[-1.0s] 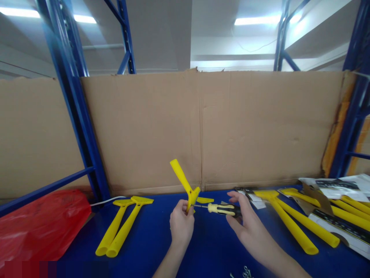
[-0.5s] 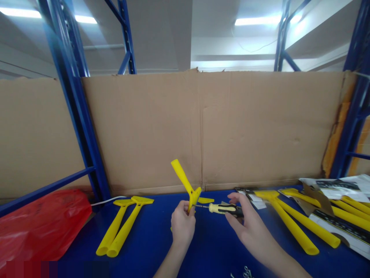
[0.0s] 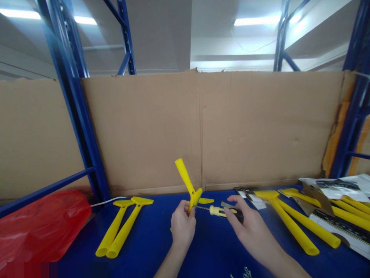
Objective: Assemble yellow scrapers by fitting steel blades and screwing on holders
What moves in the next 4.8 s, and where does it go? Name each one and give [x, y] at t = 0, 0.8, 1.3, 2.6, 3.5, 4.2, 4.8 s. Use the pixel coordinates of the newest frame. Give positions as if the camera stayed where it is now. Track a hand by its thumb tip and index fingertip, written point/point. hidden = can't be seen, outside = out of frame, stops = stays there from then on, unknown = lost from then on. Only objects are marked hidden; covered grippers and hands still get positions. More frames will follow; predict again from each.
yellow scraper with steel blade: [189, 184] [193, 183] [188, 182] [228, 215] [222, 212] [223, 209] [223, 209]
yellow and black screwdriver: [220, 212] [221, 215] [219, 213] [221, 225] [218, 220] stops
left hand: [191, 209]/[193, 208] [192, 208]/[194, 209] [188, 207]/[191, 207] [196, 205]/[201, 204] [230, 247]/[236, 247] outside/[248, 271] [239, 277]/[245, 273]
right hand: [228, 206]/[226, 203] [229, 203]/[229, 216] [225, 215]/[225, 218] [227, 226]/[224, 221] [223, 212]/[220, 203] stops

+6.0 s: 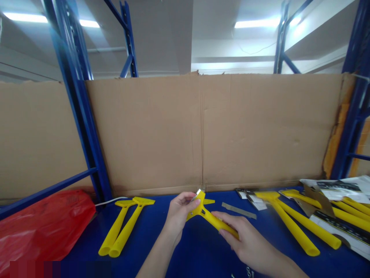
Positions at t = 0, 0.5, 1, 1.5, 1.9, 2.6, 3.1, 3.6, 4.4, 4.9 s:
yellow scraper with steel blade: [212, 219] [212, 223] [214, 220] [213, 220] [213, 221] [213, 219] [213, 219] [216, 218] [227, 228] [198, 185]
left hand: [201, 199]/[196, 196] [202, 205]/[197, 203] [201, 203]/[202, 203] [205, 202]/[198, 199] [203, 202]/[198, 201] [203, 201]/[203, 201] [204, 199]/[197, 195] [200, 200]/[202, 192] [193, 207]/[204, 197] [196, 203]/[199, 198]
right hand: [219, 228]/[208, 215] [221, 231]/[207, 218] [224, 230]/[208, 218] [223, 230]/[208, 217] [222, 229]/[208, 218] [223, 227]/[210, 216] [223, 227]/[209, 217] [221, 223]/[211, 211] [224, 213]/[213, 209] [244, 244]/[237, 246]

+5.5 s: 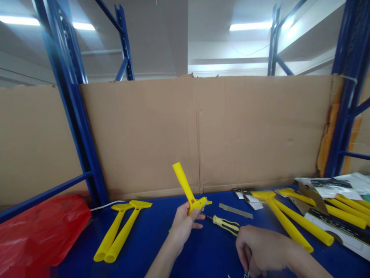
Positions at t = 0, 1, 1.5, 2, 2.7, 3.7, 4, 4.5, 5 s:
yellow scraper with steel blade: [187, 190] [189, 191] [190, 191] [194, 194] [205, 201] stops
left hand: [200, 208]/[200, 203] [203, 209]/[202, 203] [206, 208]/[203, 204] [212, 212]/[208, 209] [221, 223]/[221, 222] [215, 221]/[214, 218] [218, 221]/[218, 220] stops
right hand: [259, 276]/[250, 277] [242, 255]/[229, 255] [241, 249]/[237, 253] [230, 242]/[226, 248] [221, 220]/[219, 229] [229, 241]/[224, 248] [220, 220]/[218, 229] [220, 216]/[218, 225] [221, 217]/[218, 217]

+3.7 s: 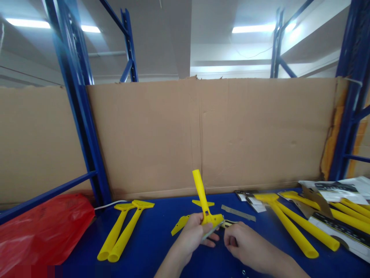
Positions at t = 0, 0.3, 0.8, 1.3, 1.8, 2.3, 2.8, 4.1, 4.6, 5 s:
yellow scraper with steel blade: [203, 202] [205, 202] [206, 202] [206, 201] [205, 202] [196, 199] [184, 196] [182, 196] [186, 196] [186, 196]
yellow and black screwdriver: [225, 224] hidden hidden hidden hidden [224, 224] [229, 206] [224, 210] stops
left hand: [217, 223]/[216, 220] [221, 223]/[220, 222] [222, 223]/[222, 222] [222, 225]/[221, 221] [224, 222]/[222, 221] [214, 214]/[210, 210] [200, 208]/[198, 205] [196, 209]/[197, 206] [197, 213]/[198, 207] [197, 213]/[197, 207]
right hand: [232, 243]/[227, 251] [223, 222]/[221, 231] [223, 217]/[220, 227] [224, 219]/[221, 219] [223, 220]/[221, 219] [232, 224]/[226, 216] [234, 206]/[231, 204] [228, 212]/[225, 211] [229, 206]/[228, 206] [232, 210]/[228, 201]

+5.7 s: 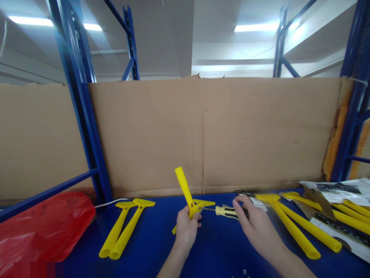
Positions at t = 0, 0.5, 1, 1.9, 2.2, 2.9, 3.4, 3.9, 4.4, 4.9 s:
right hand: [233, 203]/[232, 203] [234, 203]/[233, 201] [235, 203]/[232, 199] [234, 204]/[231, 203] [235, 212]/[229, 195] [233, 205]/[231, 196] [236, 203]/[233, 193] [233, 207]/[229, 197] [233, 208]/[233, 191] [233, 209]/[232, 193]

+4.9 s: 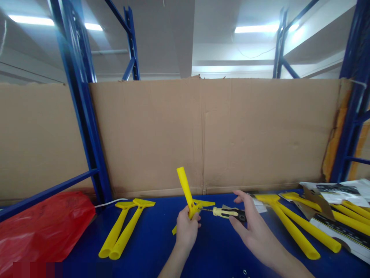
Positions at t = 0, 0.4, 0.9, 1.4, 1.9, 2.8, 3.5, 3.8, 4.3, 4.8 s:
yellow scraper with steel blade: [188, 194] [188, 194] [189, 194] [192, 193] [191, 193] [166, 189] [188, 184] [199, 184] [220, 205] [226, 198]
yellow and black screwdriver: [224, 212] [225, 211] [225, 212] [225, 214] [225, 213] [223, 216] [225, 223] stops
left hand: [198, 213]/[198, 206] [197, 213]/[198, 206] [197, 213]/[197, 207] [198, 214]/[200, 209] [197, 213]/[199, 208] [183, 198]/[178, 199] [193, 199]/[191, 195] [198, 201]/[197, 198] [203, 194]/[205, 197] [185, 190]/[186, 195]
right hand: [233, 210]/[232, 193] [235, 205]/[231, 197] [234, 207]/[230, 199] [234, 209]/[229, 205] [233, 213]/[227, 211] [231, 220]/[224, 215] [234, 225]/[229, 226] [233, 210]/[227, 200] [229, 213]/[223, 195] [237, 206]/[229, 196]

